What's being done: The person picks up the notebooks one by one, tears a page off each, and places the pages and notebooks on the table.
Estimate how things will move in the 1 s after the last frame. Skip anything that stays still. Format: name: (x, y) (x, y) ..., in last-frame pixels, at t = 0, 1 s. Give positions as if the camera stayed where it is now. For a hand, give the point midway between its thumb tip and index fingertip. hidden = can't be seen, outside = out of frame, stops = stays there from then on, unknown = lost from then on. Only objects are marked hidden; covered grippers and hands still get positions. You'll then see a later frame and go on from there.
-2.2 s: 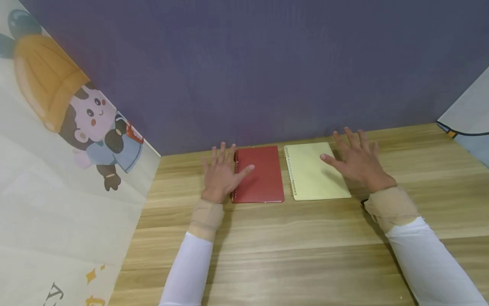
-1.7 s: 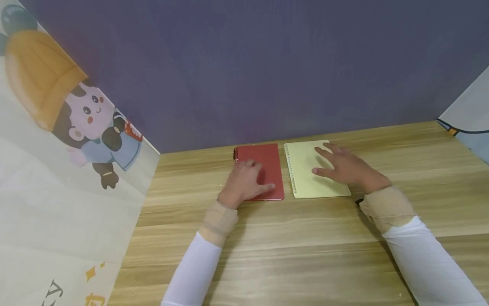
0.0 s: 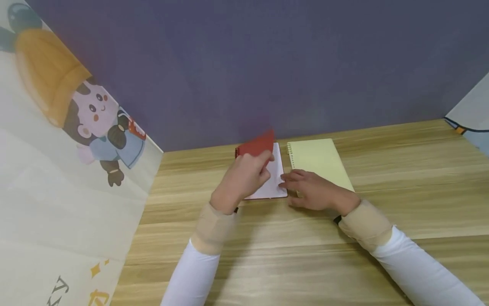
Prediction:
red spiral notebook: (260, 166) (241, 166)
left hand: (270, 166) (205, 159)

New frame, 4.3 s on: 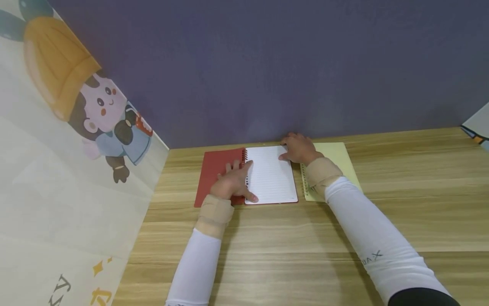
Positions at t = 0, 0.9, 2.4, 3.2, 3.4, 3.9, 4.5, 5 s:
right hand: (283, 151) (284, 151) (284, 153) (289, 182) (288, 179) (286, 167) (289, 155) (283, 169)

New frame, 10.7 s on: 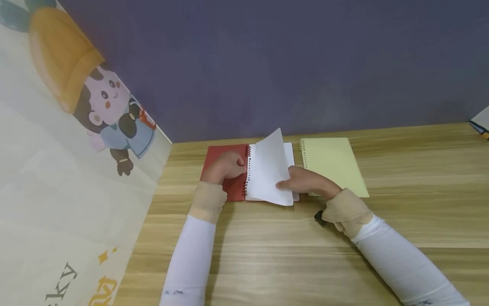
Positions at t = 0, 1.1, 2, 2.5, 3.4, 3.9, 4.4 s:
left hand: (242, 169) (246, 179) (246, 174) stops
right hand: (282, 186) (285, 186) (287, 195) stops

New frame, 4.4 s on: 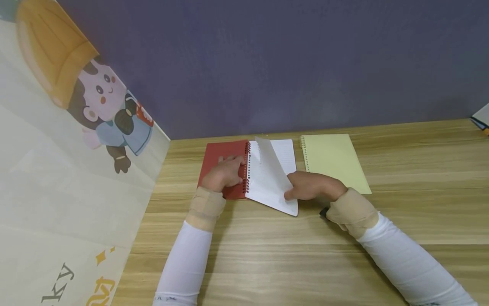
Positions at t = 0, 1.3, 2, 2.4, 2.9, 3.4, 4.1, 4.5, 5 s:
white lined page: (270, 176) (271, 166) (260, 195) (270, 238) (274, 236) (276, 230) stops
right hand: (289, 196) (286, 177) (287, 196) (289, 241) (280, 252) (279, 237) (288, 198) stops

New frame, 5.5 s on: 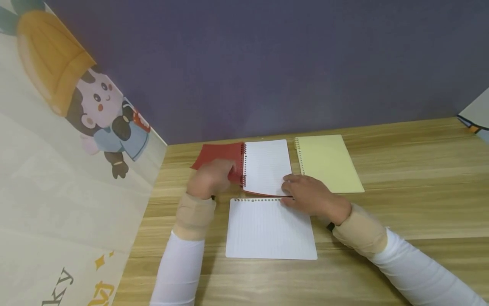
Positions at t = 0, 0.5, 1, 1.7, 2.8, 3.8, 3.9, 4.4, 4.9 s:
red spiral notebook: (244, 167) (257, 168) (266, 166) stops
left hand: (230, 179) (226, 149) (254, 166) (257, 178) (256, 166) (311, 193) (316, 192) (320, 187) (321, 184)
right hand: (286, 198) (287, 199) (283, 197) (296, 194) (292, 186) (329, 154) (336, 152) (343, 150) (349, 149)

